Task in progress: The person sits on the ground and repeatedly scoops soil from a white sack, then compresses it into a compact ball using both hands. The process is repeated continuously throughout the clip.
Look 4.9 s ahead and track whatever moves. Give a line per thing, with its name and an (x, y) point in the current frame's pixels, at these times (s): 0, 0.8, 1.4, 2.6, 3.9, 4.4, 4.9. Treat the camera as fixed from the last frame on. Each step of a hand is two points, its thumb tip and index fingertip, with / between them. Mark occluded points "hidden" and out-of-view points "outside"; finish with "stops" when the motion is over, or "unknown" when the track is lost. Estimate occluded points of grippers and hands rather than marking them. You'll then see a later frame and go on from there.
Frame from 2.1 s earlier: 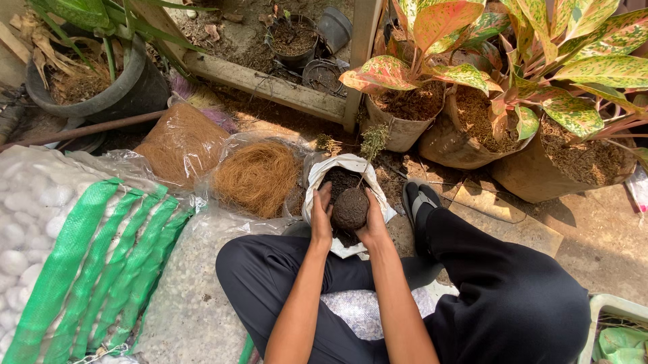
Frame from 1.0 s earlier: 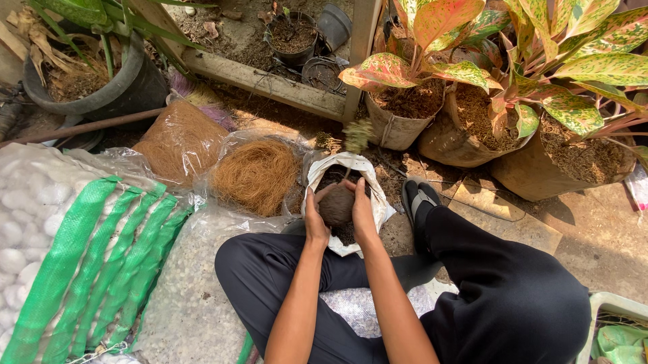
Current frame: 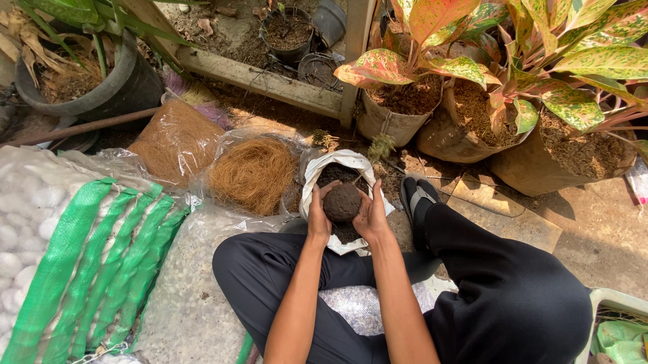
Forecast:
dark soil ball with a small plant: (342, 203) (346, 201) (341, 200) (368, 199) (380, 198) stops
left hand: (314, 186)/(338, 182) (322, 189)/(342, 183) (313, 189)/(336, 179) (325, 186)/(323, 176) (350, 223)/(355, 202) (364, 214)/(360, 181) (362, 213)/(359, 188)
right hand: (382, 181)/(350, 186) (370, 184)/(344, 180) (368, 183)/(345, 181) (398, 185)/(369, 178) (408, 189)/(384, 179) stops

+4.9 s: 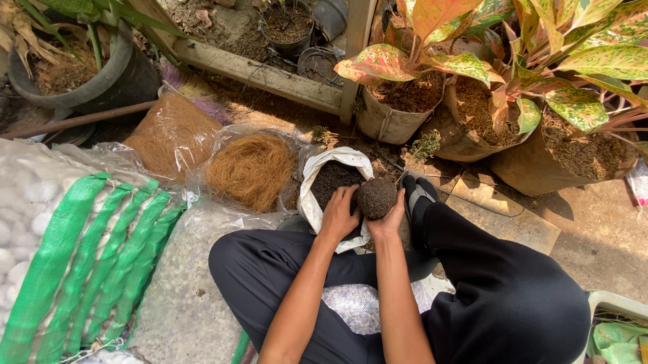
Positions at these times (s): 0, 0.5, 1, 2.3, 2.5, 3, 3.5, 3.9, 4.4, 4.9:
dark soil ball with a small plant: (377, 198) (378, 197) (374, 197) (348, 206) (349, 206) (351, 204) (347, 208) (348, 206) (359, 202) (365, 200)
left hand: (358, 211)/(356, 186) (356, 206)/(348, 184) (328, 182)/(337, 186) (326, 182)/(345, 178) (329, 185)/(341, 175) (304, 181)/(325, 171) (314, 178)/(334, 172) (304, 179)/(332, 171) (332, 188)/(333, 175) (356, 206)/(345, 177)
right hand: (404, 190)/(381, 180) (405, 189)/(382, 180) (402, 190)/(379, 181) (367, 193)/(350, 186) (367, 195)/(351, 187) (370, 192)/(354, 185) (366, 191)/(348, 188) (367, 189)/(351, 184) (374, 189)/(359, 182) (379, 190)/(363, 183)

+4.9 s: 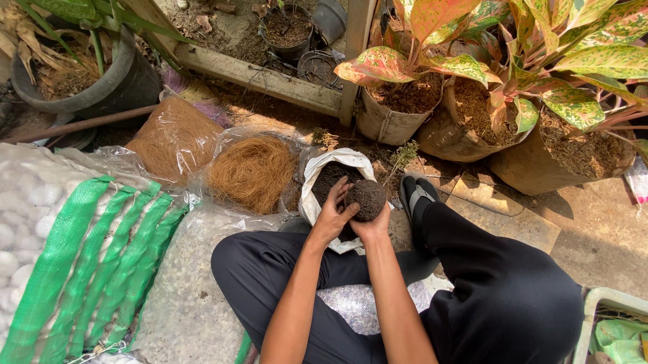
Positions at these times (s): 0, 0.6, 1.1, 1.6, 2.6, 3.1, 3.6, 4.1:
dark soil ball with a small plant: (366, 200) (355, 203) (361, 202) (360, 202) (353, 209) stops
left hand: (357, 206)/(346, 178) (335, 175)/(342, 163) (348, 171)/(353, 172) (373, 190)/(368, 180) (367, 202)/(368, 198) (376, 209)/(373, 199) (356, 205)/(360, 191) (354, 202)/(357, 186)
right hand: (379, 190)/(364, 183) (373, 189)/(356, 181) (377, 188)/(362, 181) (373, 187)/(356, 182) (367, 196)/(359, 195) (371, 196)/(359, 192) (364, 189)/(353, 191) (366, 194)/(356, 192)

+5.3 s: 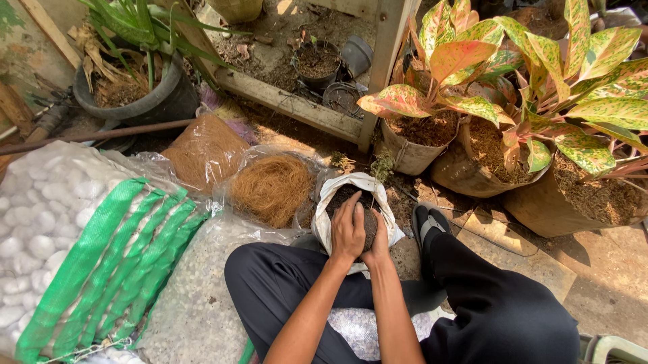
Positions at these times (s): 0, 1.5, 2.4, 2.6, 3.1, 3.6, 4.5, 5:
dark soil ball with a small plant: (363, 229) (350, 228) (342, 234) (346, 233) (357, 231) (385, 228) (397, 230) (396, 229)
left hand: (356, 205)/(358, 193) (324, 215)/(346, 203) (320, 214)/(343, 213) (326, 214)/(348, 214) (331, 205)/(339, 196) (364, 227)/(365, 212) (365, 254)/(363, 250) (378, 272)/(361, 268)
right hand: (374, 209)/(361, 208) (370, 209)/(352, 210) (364, 209)/(344, 210) (371, 210)/(348, 207) (384, 211)/(364, 210) (409, 213)/(391, 210) (422, 216)/(405, 210) (420, 217)/(404, 210)

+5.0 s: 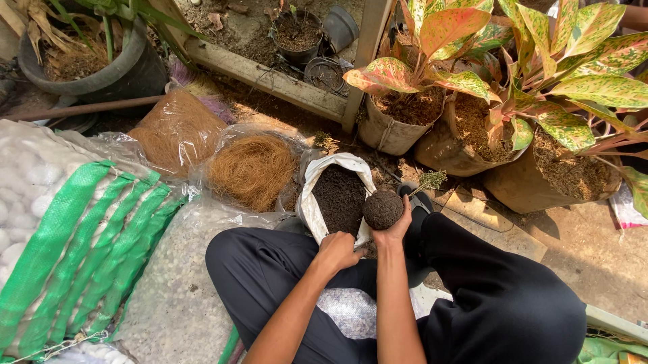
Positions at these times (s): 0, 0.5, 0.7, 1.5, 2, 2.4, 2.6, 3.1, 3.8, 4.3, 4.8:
dark soil ball with a small plant: (383, 209) (384, 209) (384, 209) (379, 207) (369, 208) (366, 209) (364, 209) (357, 210) (352, 212) stops
left hand: (365, 253)/(348, 250) (370, 240)/(356, 227) (362, 226)/(351, 216) (354, 224)/(355, 205) (335, 192)/(339, 188) (334, 195)/(336, 184) (318, 185)/(335, 180) (343, 199)/(345, 186) (342, 196)/(353, 190) (338, 201)/(350, 184) (341, 204)/(350, 193)
right hand: (407, 196)/(391, 190) (407, 195)/(392, 190) (408, 197)/(392, 191) (404, 194)/(388, 190) (394, 192)/(377, 188) (389, 193)/(372, 189) (387, 194)/(371, 189) (378, 194)/(364, 191) (367, 196)/(356, 193) (367, 193)/(356, 193) (363, 199)/(353, 197)

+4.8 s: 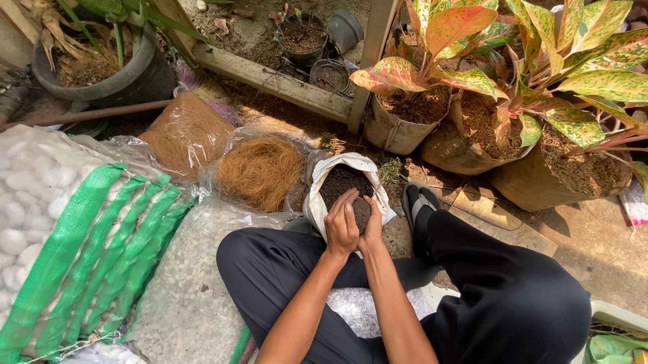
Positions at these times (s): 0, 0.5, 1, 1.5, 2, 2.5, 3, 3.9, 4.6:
left hand: (346, 203)/(355, 192) (352, 205)/(359, 190) (344, 208)/(353, 194) (346, 210)/(352, 191) (333, 208)/(358, 183) (326, 185)/(342, 177) (313, 179)/(338, 174) (319, 180)/(336, 177) (312, 180)/(328, 177)

